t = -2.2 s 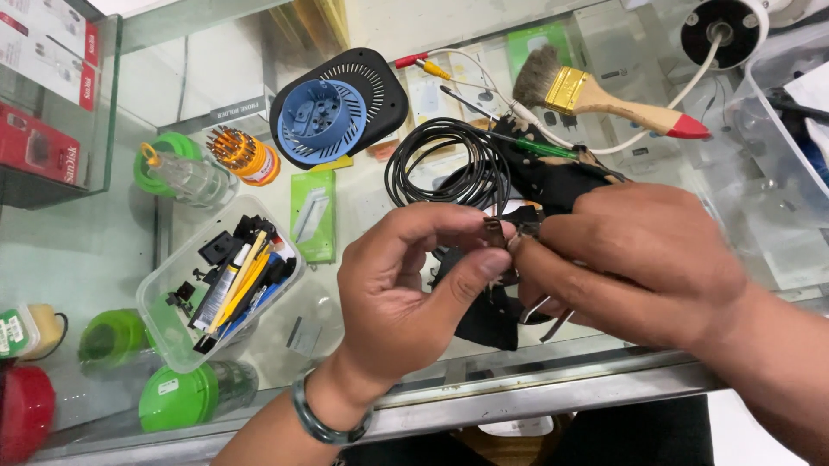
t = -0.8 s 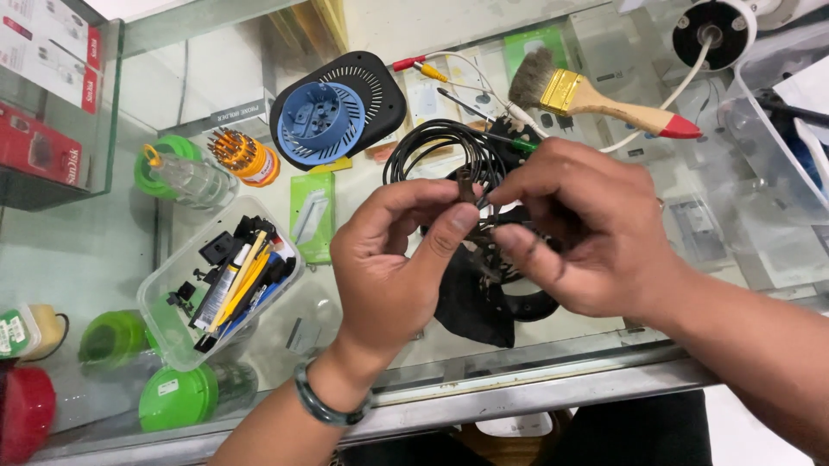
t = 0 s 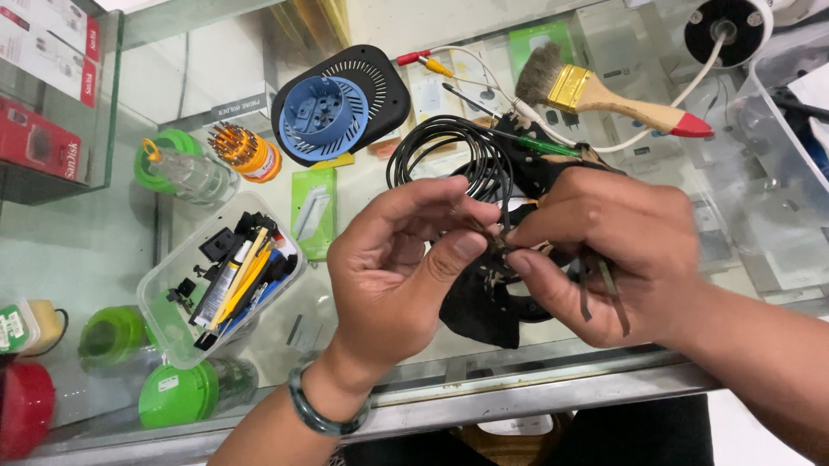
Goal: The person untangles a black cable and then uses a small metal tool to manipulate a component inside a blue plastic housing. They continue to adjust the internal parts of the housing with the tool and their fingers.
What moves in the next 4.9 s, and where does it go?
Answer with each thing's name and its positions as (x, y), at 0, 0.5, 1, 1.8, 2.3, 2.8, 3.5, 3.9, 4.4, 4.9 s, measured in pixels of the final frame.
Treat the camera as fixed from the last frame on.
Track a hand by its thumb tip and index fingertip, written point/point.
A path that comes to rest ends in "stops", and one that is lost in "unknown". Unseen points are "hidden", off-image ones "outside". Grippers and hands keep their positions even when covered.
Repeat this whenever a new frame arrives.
metal tweezers: (600, 282) (609, 306) (610, 315) (606, 308) (620, 324) (598, 283) (656, 206) (574, 341) (661, 345) (639, 332)
brass contact strips on black cable: (487, 236) (481, 245) (480, 241) (480, 239) (487, 243) (491, 233) (526, 177) (483, 259) (492, 249) (496, 250)
left hand: (478, 238)/(461, 188) (481, 256)/(471, 222) (476, 252)/(473, 214) (473, 245)/(473, 204) (486, 254)/(477, 209) (491, 258)/(481, 198) (515, 242)/(526, 199) (465, 226)/(492, 200) (479, 253)/(449, 218) (493, 261)/(492, 192)
right hand: (519, 254)/(516, 244) (525, 266)/(531, 247) (522, 273)/(531, 256) (515, 276)/(534, 247) (542, 278)/(548, 247) (512, 260)/(514, 257) (560, 206)/(546, 214) (495, 297)/(490, 275) (575, 305)/(548, 268) (550, 281)/(535, 254)

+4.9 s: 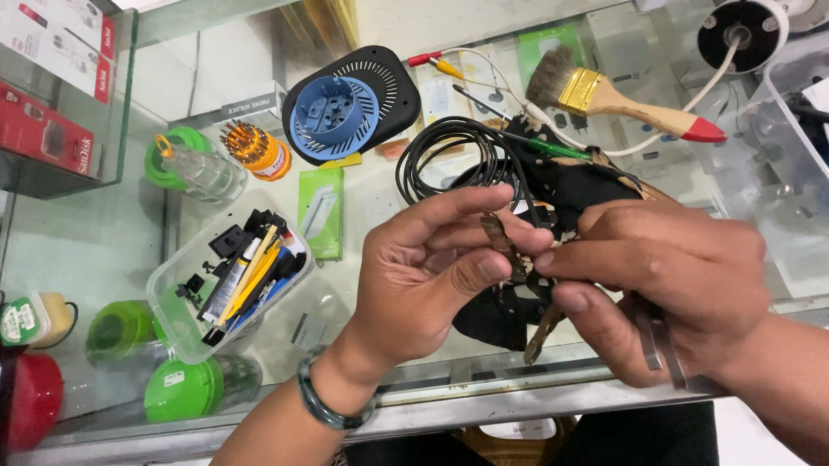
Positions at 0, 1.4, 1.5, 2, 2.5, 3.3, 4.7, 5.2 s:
metal tweezers: (655, 339) (659, 195) (607, 236) (589, 229) (558, 233) (544, 231) (544, 241) (570, 223)
brass contact strips on black cable: (510, 254) (518, 258) (515, 258) (504, 256) (498, 240) (504, 230) (526, 239) (506, 217)
left hand: (507, 264)/(506, 195) (496, 249)/(496, 223) (493, 249)/(493, 224) (493, 265)/(496, 236) (487, 240)/(488, 208) (491, 244)/(492, 210) (515, 254)/(517, 218) (496, 237)/(491, 194)
right hand: (565, 286)/(549, 258) (650, 226)/(630, 170) (586, 249)/(567, 209) (625, 237)/(580, 210) (590, 237)/(544, 206) (549, 239)/(544, 209) (558, 232)/(548, 235) (552, 234)/(554, 189)

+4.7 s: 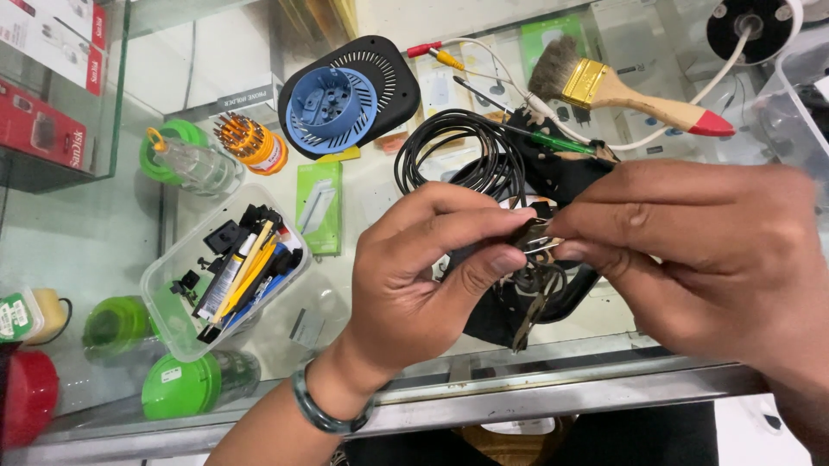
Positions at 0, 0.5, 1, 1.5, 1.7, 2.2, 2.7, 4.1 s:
metal tweezers: (547, 239) (573, 220) (544, 243) (557, 226) (543, 233) (536, 235) (540, 237) (557, 272)
brass contact strips on black cable: (527, 237) (507, 214) (512, 212) (501, 218) (502, 222) (509, 224) (512, 225) (489, 220)
left hand: (516, 253)/(518, 216) (496, 235)/(491, 190) (503, 230)/(499, 187) (488, 228)/(493, 198) (490, 232)/(496, 204) (499, 235)/(502, 208) (501, 237)/(503, 206) (489, 234)/(499, 196)
right hand: (561, 230)/(551, 233) (555, 231)/(558, 185) (550, 257)/(551, 227) (565, 230)/(555, 208) (555, 239)/(547, 223) (545, 237)/(551, 223) (547, 234)/(549, 230) (510, 262)/(522, 223)

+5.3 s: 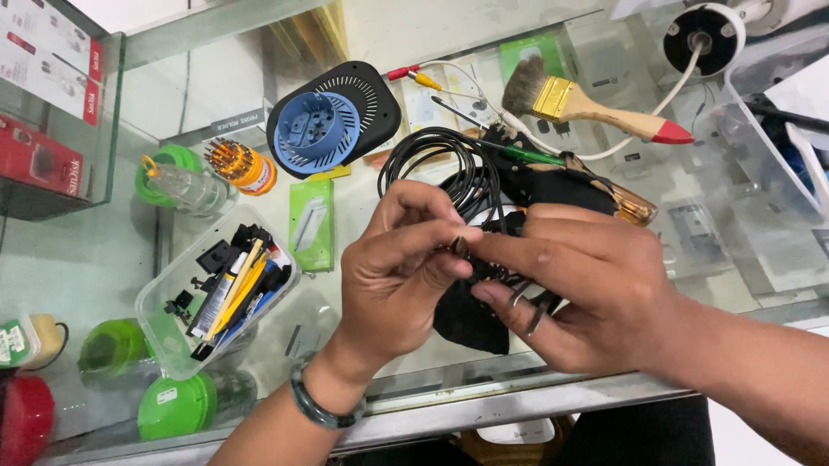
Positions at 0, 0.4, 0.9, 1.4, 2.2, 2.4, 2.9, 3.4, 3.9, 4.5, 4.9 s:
metal tweezers: (534, 304) (520, 222) (506, 216) (519, 209) (530, 231) (536, 233) (523, 210) (508, 244) (510, 243) (516, 231) (506, 230)
brass contact strips on black cable: (464, 250) (454, 204) (464, 200) (476, 199) (490, 214) (490, 211) (483, 219) (470, 223) (480, 233) (487, 223) (490, 225)
left hand: (465, 259)/(475, 231) (441, 212)/(447, 167) (451, 211)/(454, 186) (462, 219)/(457, 199) (481, 235)/(475, 212) (480, 232)/(475, 211) (469, 233)/(474, 206) (461, 236)/(484, 211) (465, 238)/(484, 222) (470, 230)/(486, 207) (487, 248)/(487, 216)
right hand: (482, 289)/(472, 245) (492, 240)/(495, 193) (496, 236)/(501, 178) (509, 216)/(518, 201) (505, 226)/(513, 229) (503, 234)/(509, 228) (530, 217)/(507, 192) (498, 275)/(495, 219) (496, 255)/(516, 242) (486, 247)/(493, 227) (494, 239)/(503, 226)

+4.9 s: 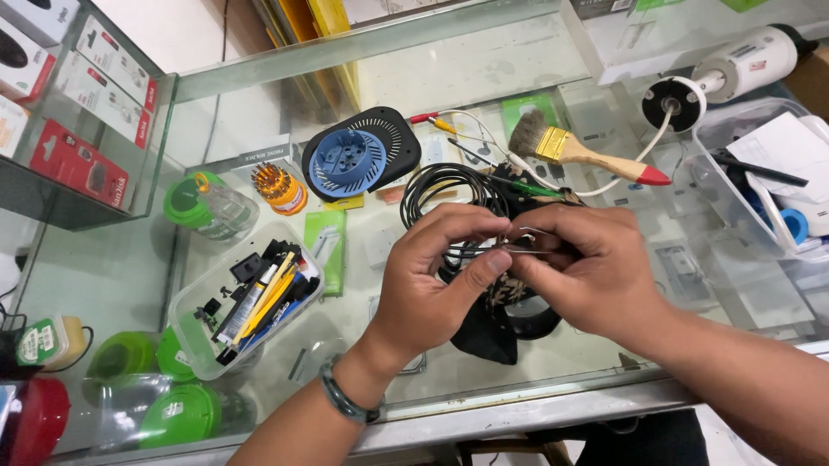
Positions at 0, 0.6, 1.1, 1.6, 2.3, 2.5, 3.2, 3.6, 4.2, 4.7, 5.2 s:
brass contact strips on black cable: (503, 238) (477, 226) (473, 216) (441, 253) (464, 284) (469, 280) (424, 286) stops
round blue plastic housing: (347, 160) (347, 160) (347, 160) (347, 160) (347, 160) (347, 160) (352, 162) (359, 157) (390, 165) (415, 171) (469, 204)
black camouflage cloth: (503, 287) (503, 287) (503, 287) (503, 287) (503, 287) (503, 287) (486, 300) (475, 285) (549, 241) (642, 163) (537, 213)
left hand: (503, 252)/(503, 226) (462, 218)/(466, 195) (471, 219)/(468, 185) (439, 199)/(441, 171) (473, 220)/(468, 206) (477, 213)/(468, 206) (386, 173)/(336, 148) (398, 175)/(328, 117) (436, 195)/(347, 125) (459, 211)/(369, 131) (493, 249)/(442, 161)
right hand: (506, 251)/(513, 240) (502, 235)/(501, 233) (506, 234)/(499, 234) (502, 266)/(513, 249) (486, 247)/(484, 225) (491, 246)/(481, 228) (502, 293)/(478, 304) (495, 270)/(495, 268) (617, 171)/(645, 152) (740, 74)/(768, 25) (556, 189)/(566, 155)

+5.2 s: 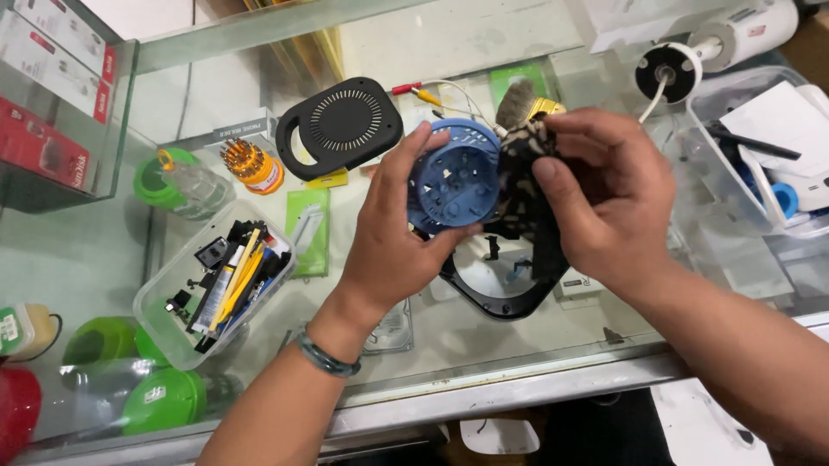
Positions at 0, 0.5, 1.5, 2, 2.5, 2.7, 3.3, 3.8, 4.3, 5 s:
brass contact strips on black cable: (409, 266) (409, 266) (409, 266) (406, 262) (459, 245) (526, 185) (482, 205) (473, 212) (503, 188) (501, 176)
round blue plastic housing: (456, 179) (443, 186) (387, 146) (371, 147) (388, 152) (415, 165) (464, 205) (469, 207) (455, 202) (469, 228)
black camouflage cloth: (528, 188) (495, 206) (627, 134) (567, 156) stops
left hand: (482, 226)/(426, 130) (465, 224)/(425, 138) (422, 172)/(334, 104) (412, 177)/(325, 104) (424, 195)/(338, 109) (443, 216)/(377, 123) (481, 252)/(445, 148) (485, 259)/(460, 164) (473, 246)/(452, 146) (484, 225)/(480, 206)
right hand: (549, 161)/(561, 124) (485, 218)/(489, 155) (731, 27)/(726, 10) (431, 268)/(397, 277) (482, 240)/(472, 229) (561, 147)/(560, 133) (513, 192)/(513, 186) (500, 198)/(492, 192) (526, 178)/(520, 167) (521, 176)/(513, 163)

